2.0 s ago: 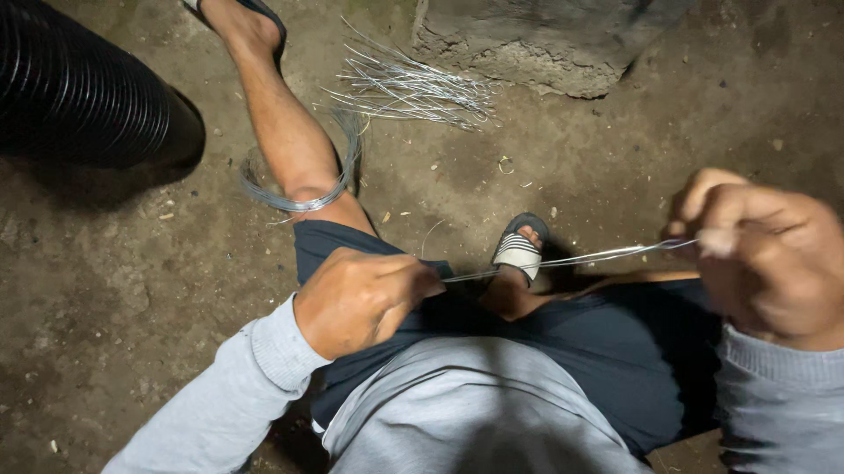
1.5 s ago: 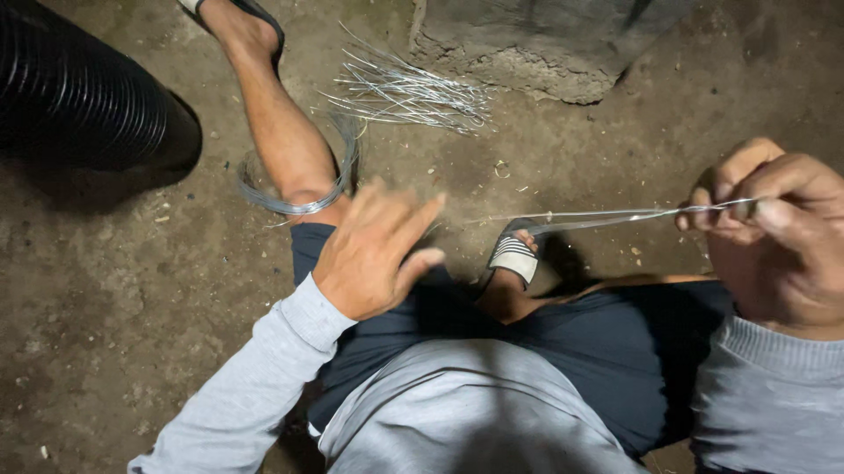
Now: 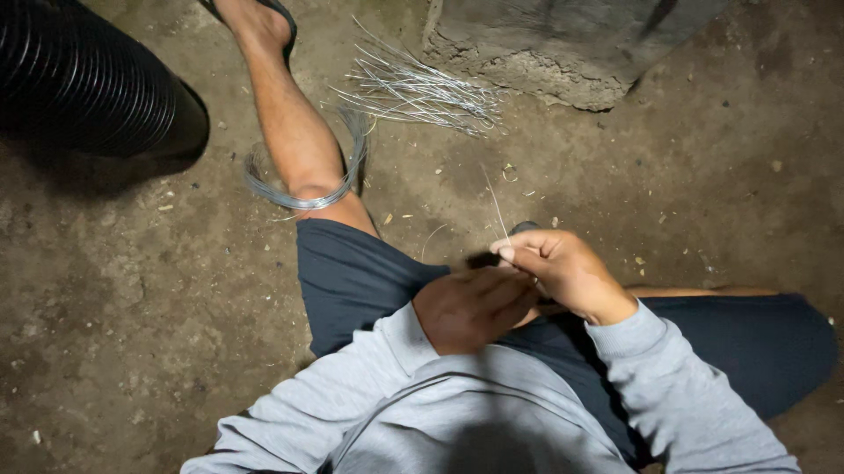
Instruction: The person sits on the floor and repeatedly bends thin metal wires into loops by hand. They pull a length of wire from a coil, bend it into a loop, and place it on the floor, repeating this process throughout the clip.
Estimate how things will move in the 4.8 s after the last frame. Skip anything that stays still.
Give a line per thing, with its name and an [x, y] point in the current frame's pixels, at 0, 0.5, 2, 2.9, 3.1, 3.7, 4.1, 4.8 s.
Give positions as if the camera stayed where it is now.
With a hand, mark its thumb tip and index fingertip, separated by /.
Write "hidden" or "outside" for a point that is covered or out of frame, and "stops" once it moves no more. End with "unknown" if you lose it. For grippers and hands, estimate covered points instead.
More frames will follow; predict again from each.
thin silver wire: [505, 234] [461, 61] hidden hidden hidden hidden hidden hidden
thin silver wire: hidden hidden [440, 240] [478, 329] [483, 336] hidden hidden [409, 237]
left hand: [522, 319]/[535, 293] [353, 200]/[341, 188] [433, 290]/[434, 278] [338, 193]/[350, 184] [345, 182]/[356, 170] [388, 175]/[396, 161] [443, 209]/[447, 195] [342, 157]/[356, 151]
right hand: [510, 253]/[498, 260] [528, 110]/[533, 100] [438, 239]/[418, 229] [489, 262]/[471, 235] [493, 268]/[472, 243] [449, 282]/[439, 259] [463, 210]/[457, 174] [424, 250]/[425, 242]

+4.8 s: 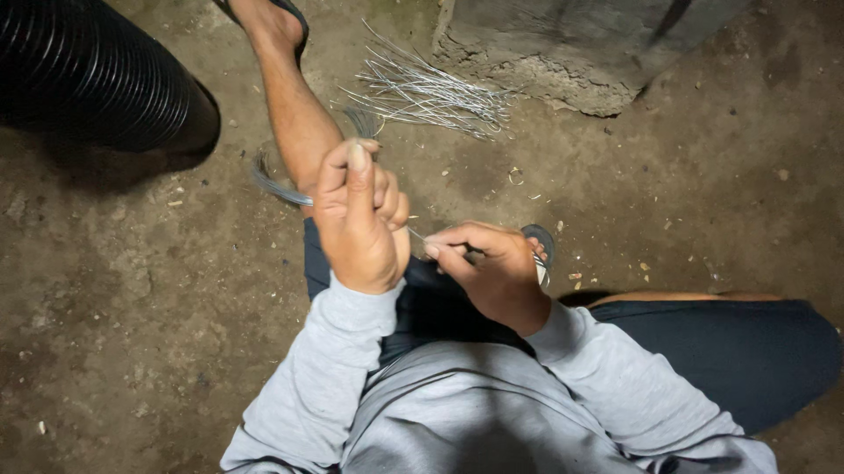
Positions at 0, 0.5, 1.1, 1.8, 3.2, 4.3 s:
thin silver wire: [419, 237] [409, 244] [409, 244] [454, 208] [466, 235] [493, 273]
left hand: [356, 156]/[370, 150] [246, 184]/[274, 187] [219, 185]/[244, 187] [452, 235]/[440, 222] [480, 249]/[482, 250] [484, 276]/[482, 276]
right hand: [434, 250]/[434, 242] [509, 263]/[516, 257] [542, 254]/[545, 252] [521, 237]/[520, 240] [503, 254]/[495, 260] [503, 278]/[500, 289]

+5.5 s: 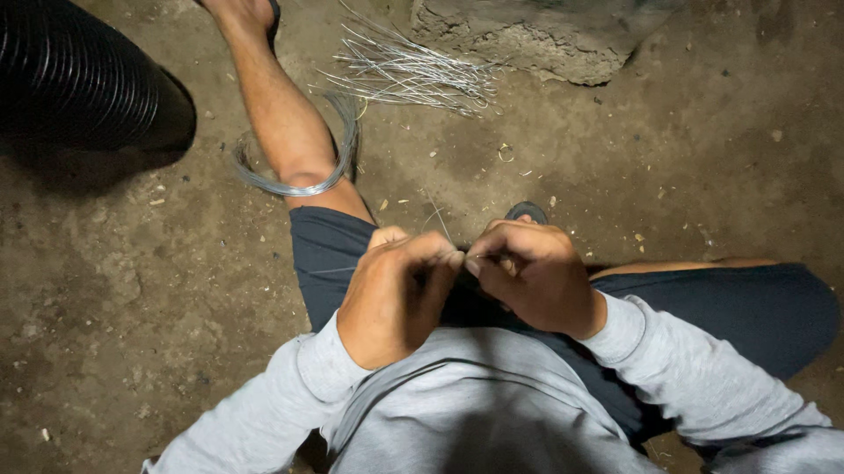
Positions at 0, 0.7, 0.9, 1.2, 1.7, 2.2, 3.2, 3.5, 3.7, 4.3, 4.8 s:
thin silver wire: [455, 246] [458, 248] [468, 263] [499, 291] [570, 279] [512, 195] hidden hidden hidden hidden hidden
left hand: [453, 268]/[450, 271] [448, 263]/[457, 231] [464, 276]/[473, 240] [478, 299]/[488, 271] [433, 310]/[440, 301] [375, 237]/[391, 215] [307, 208]/[300, 194] [307, 201]/[304, 192] [310, 201]/[304, 193] [310, 202]/[303, 194] [436, 306]/[436, 289]
right hand: [474, 265]/[480, 265] [502, 299]/[469, 251] [500, 292]/[488, 261] [527, 313]/[538, 308] [727, 259]/[745, 275] [659, 179]/[652, 182] [501, 146]/[510, 126] [481, 206]/[488, 201] [468, 217]/[468, 206] [454, 221]/[455, 210] [436, 224]/[422, 209]

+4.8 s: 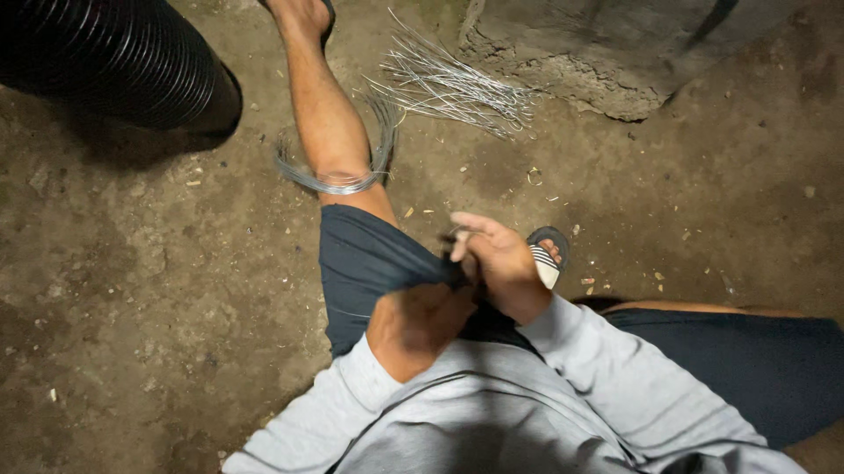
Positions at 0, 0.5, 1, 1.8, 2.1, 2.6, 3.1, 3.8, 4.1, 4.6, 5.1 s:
thin silver wire: hidden [505, 322] [494, 321] [457, 163] [496, 188] [489, 187] [429, 233] [430, 240] [426, 244] [454, 223] [492, 237]
left hand: [464, 317]/[466, 300] [412, 268]/[415, 236] [348, 182]/[363, 164] [451, 181]/[461, 167] [486, 210]/[491, 195] [482, 203]/[486, 191] [381, 155]/[405, 147] [257, 170]/[286, 172] [247, 180]/[279, 182] [297, 165]/[302, 141] [505, 248]/[496, 225]
right hand: [467, 235]/[453, 218] [555, 226]/[549, 200] [532, 238]/[531, 211] [485, 249]/[484, 221] [504, 198]/[512, 169] [504, 200]/[502, 179] [436, 249]/[437, 233] [542, 257]/[545, 253] [548, 258]/[554, 257] [533, 245]/[531, 248] [522, 242]/[517, 244]

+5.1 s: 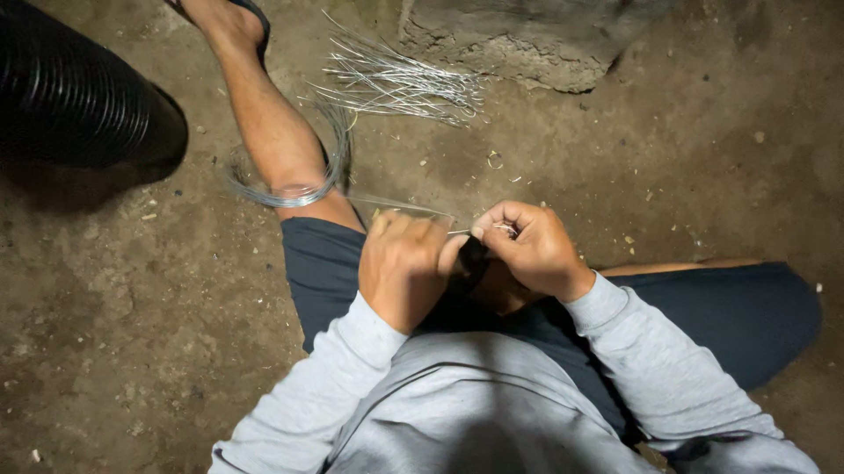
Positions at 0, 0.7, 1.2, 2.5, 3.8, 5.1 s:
thin silver wire: [452, 230] [467, 235] [464, 239] [464, 256] [460, 269] [463, 266]
left hand: [463, 240]/[451, 219] [457, 231]/[459, 231] [457, 236]/[460, 237] [459, 253]/[460, 262] [455, 273]/[460, 285] [454, 281]/[453, 265]
right hand: [484, 231]/[480, 234] [483, 238]/[476, 246] [483, 242]/[473, 248] [492, 295]/[475, 261] [491, 291]/[472, 274] [499, 301]/[476, 276]

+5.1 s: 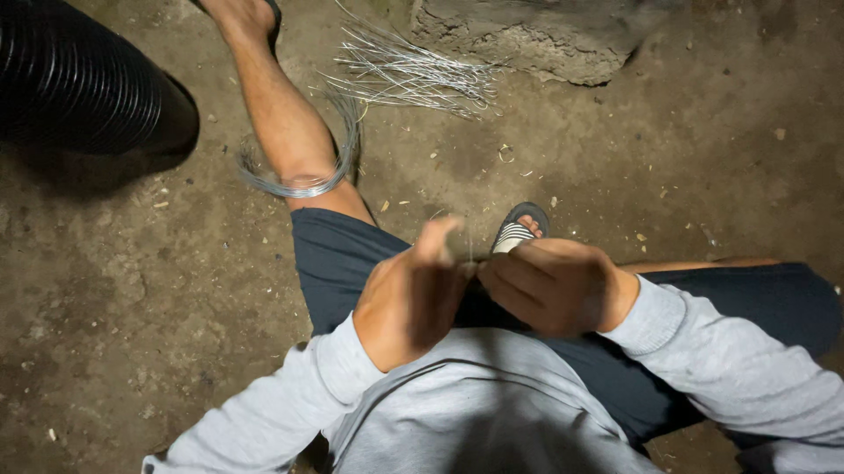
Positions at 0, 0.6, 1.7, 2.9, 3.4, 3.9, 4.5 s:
thin silver wire: [472, 261] [517, 295] [480, 151] hidden hidden hidden hidden
thin silver wire: hidden hidden hidden hidden [457, 272] [499, 301] [480, 315]
left hand: [463, 276]/[462, 260] [476, 301]/[510, 281] [350, 205]/[324, 170] [330, 198]/[318, 200] [426, 302]/[432, 283] [366, 245]/[346, 209] [351, 168]/[363, 148]
right hand: [508, 296]/[486, 271] [554, 323]/[566, 311] [600, 133]/[594, 137] [453, 199]/[453, 193] [464, 202]/[455, 180] [532, 201]/[515, 173] [485, 244]/[466, 212]

